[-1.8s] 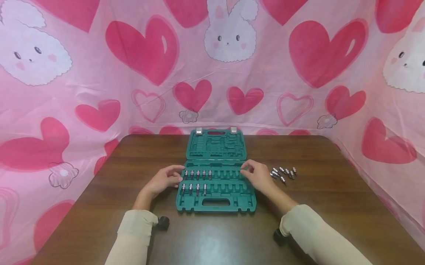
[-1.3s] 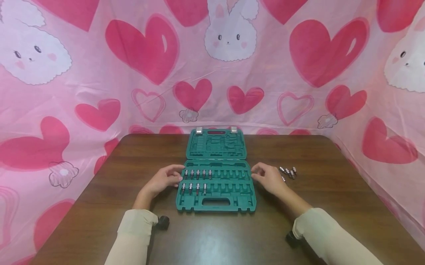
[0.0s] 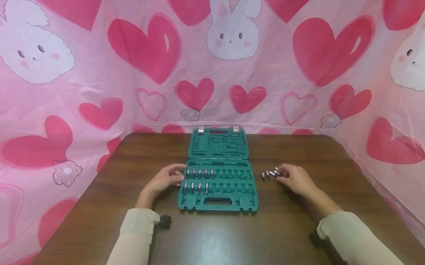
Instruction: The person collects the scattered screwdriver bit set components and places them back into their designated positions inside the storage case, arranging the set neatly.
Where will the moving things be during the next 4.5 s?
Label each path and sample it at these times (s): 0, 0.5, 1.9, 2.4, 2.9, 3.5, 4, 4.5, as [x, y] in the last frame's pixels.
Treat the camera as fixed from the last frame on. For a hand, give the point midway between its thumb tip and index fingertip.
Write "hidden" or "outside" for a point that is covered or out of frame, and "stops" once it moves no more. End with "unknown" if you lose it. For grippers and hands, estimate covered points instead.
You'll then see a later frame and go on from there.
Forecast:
chrome screwdriver bit socket: hidden [284, 178] [277, 173] [266, 171] [256, 169] [243, 169] [234, 170] [229, 172]
right hand: [279, 177] [284, 179] [279, 175] [268, 173] [256, 171] [243, 170] [234, 171] [228, 174]

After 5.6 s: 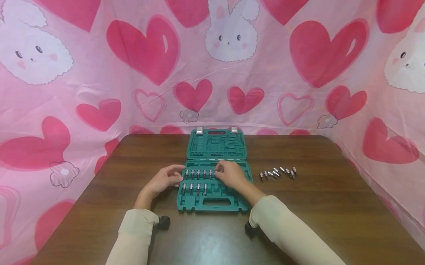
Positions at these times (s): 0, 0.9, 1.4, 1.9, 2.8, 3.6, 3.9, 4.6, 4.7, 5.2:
right hand: [215, 173] [217, 171] [217, 171] [221, 172] [245, 167] [270, 164] [278, 164] [290, 165] [291, 166] [295, 169]

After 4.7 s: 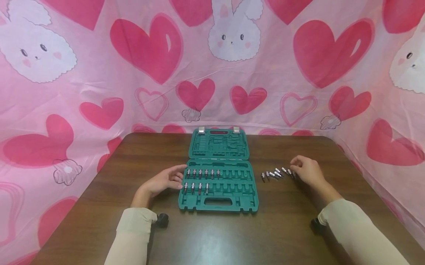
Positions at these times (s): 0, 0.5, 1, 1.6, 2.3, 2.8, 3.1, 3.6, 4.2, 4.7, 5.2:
chrome screwdriver bit socket: hidden [296, 171] [296, 170] [297, 169] [284, 163] [273, 163] [266, 165] [257, 167] [244, 171] [233, 173] [227, 175]
right hand: [294, 166] [297, 170] [298, 170] [298, 170] [287, 164] [274, 165] [266, 166] [257, 169] [243, 172] [232, 175] [225, 177]

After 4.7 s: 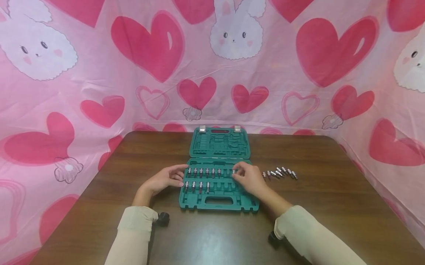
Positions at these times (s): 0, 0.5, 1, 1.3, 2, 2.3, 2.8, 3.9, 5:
chrome screwdriver bit socket: [234, 172] [228, 174] [221, 176] [217, 177] [214, 181] [215, 182] [215, 184] stops
right hand: [233, 174] [226, 176] [219, 178] [215, 179] stops

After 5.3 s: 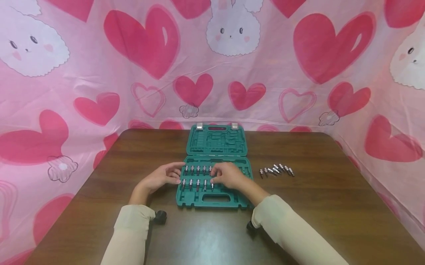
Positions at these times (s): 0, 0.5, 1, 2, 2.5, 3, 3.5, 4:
right hand: [211, 180] [211, 180] [218, 176] [253, 173] [268, 174] [280, 173] [291, 172] [292, 172]

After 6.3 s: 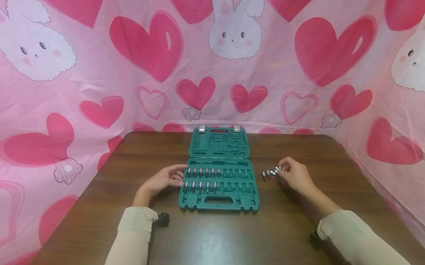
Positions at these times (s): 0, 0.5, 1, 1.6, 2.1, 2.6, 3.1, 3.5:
chrome screwdriver bit socket: [280, 169] [266, 170] [257, 172] [247, 176] [239, 178] [231, 180] [224, 182] [222, 184]
right hand: [281, 170] [267, 172] [257, 174] [246, 178] [238, 180] [230, 183] [223, 185] [220, 187]

